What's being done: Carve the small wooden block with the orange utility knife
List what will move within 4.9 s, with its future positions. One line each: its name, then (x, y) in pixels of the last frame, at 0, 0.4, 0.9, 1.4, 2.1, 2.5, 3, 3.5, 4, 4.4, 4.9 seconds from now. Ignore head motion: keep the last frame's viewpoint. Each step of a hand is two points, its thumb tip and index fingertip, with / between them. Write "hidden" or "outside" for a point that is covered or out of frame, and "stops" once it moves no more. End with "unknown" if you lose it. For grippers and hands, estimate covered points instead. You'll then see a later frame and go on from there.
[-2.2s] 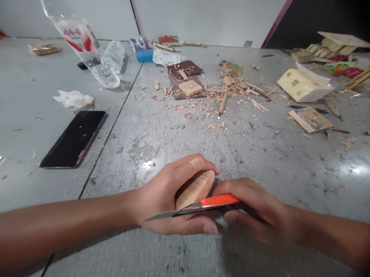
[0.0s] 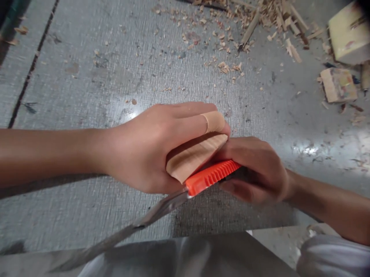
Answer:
orange utility knife: (191, 187) (189, 189) (191, 193) (189, 193) (186, 192) (185, 190) (189, 178) (188, 187) (188, 188) (187, 193) (187, 193)
left hand: (203, 178)/(225, 146) (210, 178)/(222, 146) (219, 171)/(220, 147) (213, 177)/(219, 146) (225, 185)/(223, 147) (219, 201)/(226, 144) (218, 200)/(234, 133) (214, 183)/(237, 138) (216, 179)/(234, 140) (214, 180)/(240, 146) (213, 170)/(239, 148)
right hand: (219, 188)/(216, 181) (218, 187)/(213, 179) (219, 186)/(214, 177) (221, 184)/(215, 178) (218, 185)/(216, 178) (219, 190)/(214, 180) (223, 197)/(217, 182) (254, 212)/(215, 177) (227, 208)/(219, 180) (228, 214)/(212, 186) (228, 214)/(213, 187)

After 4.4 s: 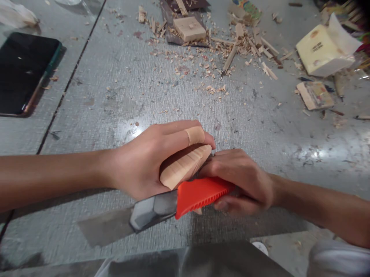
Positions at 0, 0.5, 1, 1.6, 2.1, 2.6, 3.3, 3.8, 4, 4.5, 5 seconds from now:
small carved wooden block: (184, 165) (185, 167) (186, 178) stops
orange utility knife: (182, 199) (182, 199) (178, 215) (178, 214) (179, 213) (180, 213) (178, 216) (179, 213) (178, 212) stops
left hand: (203, 186)/(221, 156) (202, 178)/(221, 157) (207, 188)/(215, 173) (201, 189)/(215, 167) (201, 188)/(213, 167) (203, 186)/(210, 171) (206, 191)/(212, 171) (206, 195)/(217, 170) (205, 185)/(217, 171) (206, 173)/(219, 170) (205, 178)/(217, 170)
right hand: (214, 213)/(204, 193) (214, 214)/(206, 194) (201, 215)/(204, 194) (201, 213)/(208, 197) (201, 201)/(207, 196) (200, 202)/(204, 192) (200, 202)/(204, 193) (204, 204)/(204, 194) (208, 213)/(207, 195) (207, 217)/(212, 195) (206, 215)/(210, 193)

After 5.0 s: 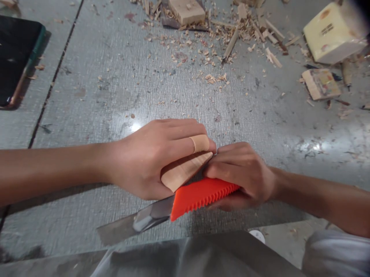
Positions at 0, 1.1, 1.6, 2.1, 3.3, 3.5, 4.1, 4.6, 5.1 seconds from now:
small carved wooden block: (184, 171) (185, 176) (185, 175) (185, 175) (184, 176) (184, 176) (184, 176) (185, 172) (183, 152)
orange utility knife: (179, 203) (179, 205) (179, 205) (179, 205) (179, 205) (178, 205) (178, 206) (178, 206) (182, 184)
left hand: (204, 171)/(217, 163) (202, 186)/(209, 164) (201, 183)/(209, 164) (202, 186)/(209, 166) (200, 178)/(206, 167) (203, 177)/(208, 165) (204, 178)/(207, 164) (205, 177)/(216, 161) (204, 167)/(210, 135)
right hand: (205, 208)/(210, 186) (201, 202)/(201, 185) (201, 202)/(202, 185) (202, 204)/(201, 186) (202, 199)/(203, 185) (201, 199)/(203, 186) (202, 200)/(202, 186) (204, 203)/(205, 187) (208, 194)/(214, 180)

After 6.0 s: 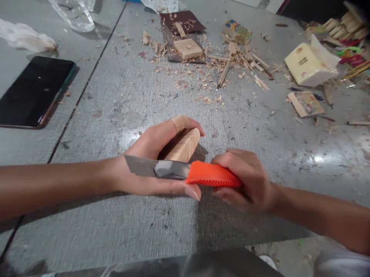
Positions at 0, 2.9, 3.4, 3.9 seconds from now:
orange utility knife: (190, 172) (182, 196) stops
right hand: (210, 196)/(212, 178) (197, 199)/(205, 188) (198, 201)/(201, 188) (203, 210)/(203, 189)

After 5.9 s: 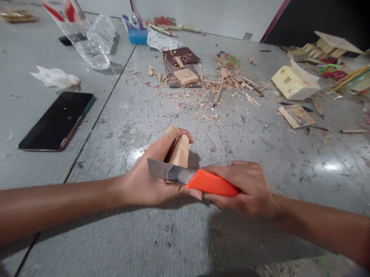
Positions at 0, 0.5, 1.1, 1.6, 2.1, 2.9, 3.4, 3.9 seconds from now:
small carved wooden block: (179, 155) (178, 158) (178, 154) (177, 156) (177, 161) (179, 172) (180, 171) (182, 173)
orange utility knife: (196, 179) (194, 188) (197, 184) (198, 186) (217, 151) (191, 137) stops
left hand: (208, 196)/(194, 146) (208, 220)/(196, 139) (204, 221)/(194, 138) (204, 231)/(192, 142) (207, 203)/(195, 147) (195, 206)/(212, 137) (198, 203)/(211, 141) (196, 202)/(210, 141)
right hand: (204, 196)/(200, 173) (210, 211)/(201, 186) (208, 208)/(199, 179) (204, 202)/(197, 177) (214, 168)/(211, 155) (226, 162)/(223, 146) unknown

